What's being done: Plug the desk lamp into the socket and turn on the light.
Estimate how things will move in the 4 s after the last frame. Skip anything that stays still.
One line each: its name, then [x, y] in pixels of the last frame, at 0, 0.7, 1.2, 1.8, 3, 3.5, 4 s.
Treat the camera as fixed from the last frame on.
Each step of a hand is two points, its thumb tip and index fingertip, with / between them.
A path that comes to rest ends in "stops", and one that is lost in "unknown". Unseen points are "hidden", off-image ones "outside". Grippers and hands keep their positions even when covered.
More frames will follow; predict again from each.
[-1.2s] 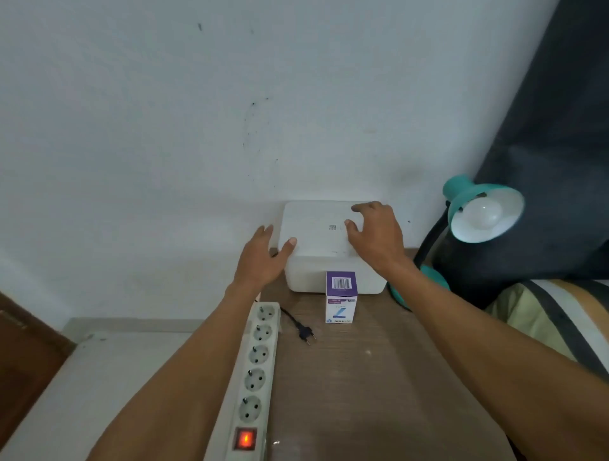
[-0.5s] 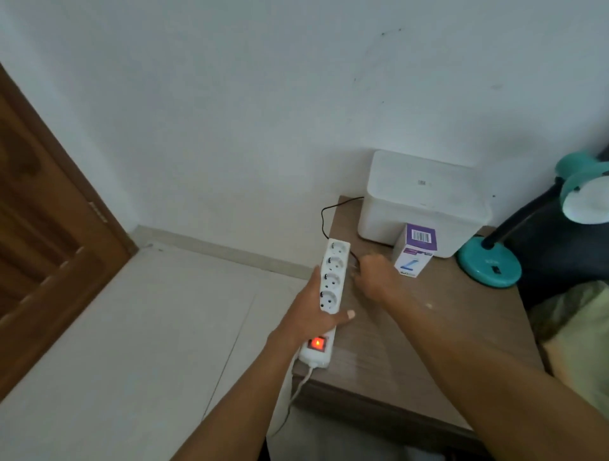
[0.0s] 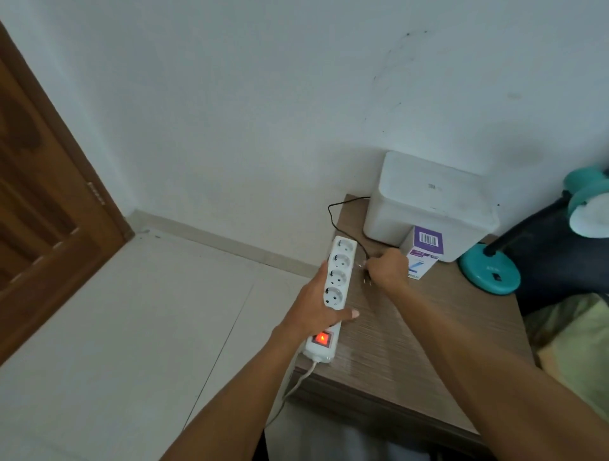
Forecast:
black lamp plug with cord: [366, 273] [346, 256] [341, 261] [342, 258] [333, 261] stops
left hand: [359, 314]/[340, 264] [359, 314]/[339, 265] [357, 313]/[338, 265] [357, 309]/[336, 265] [490, 296]/[483, 271] [489, 294]/[477, 273] [484, 292]/[477, 273]
right hand: [371, 263]/[371, 265] [345, 254]/[347, 252] [341, 260]/[344, 261] [343, 260]/[345, 260] [494, 296]/[505, 278] [488, 295]/[495, 280] [489, 293]/[498, 278]

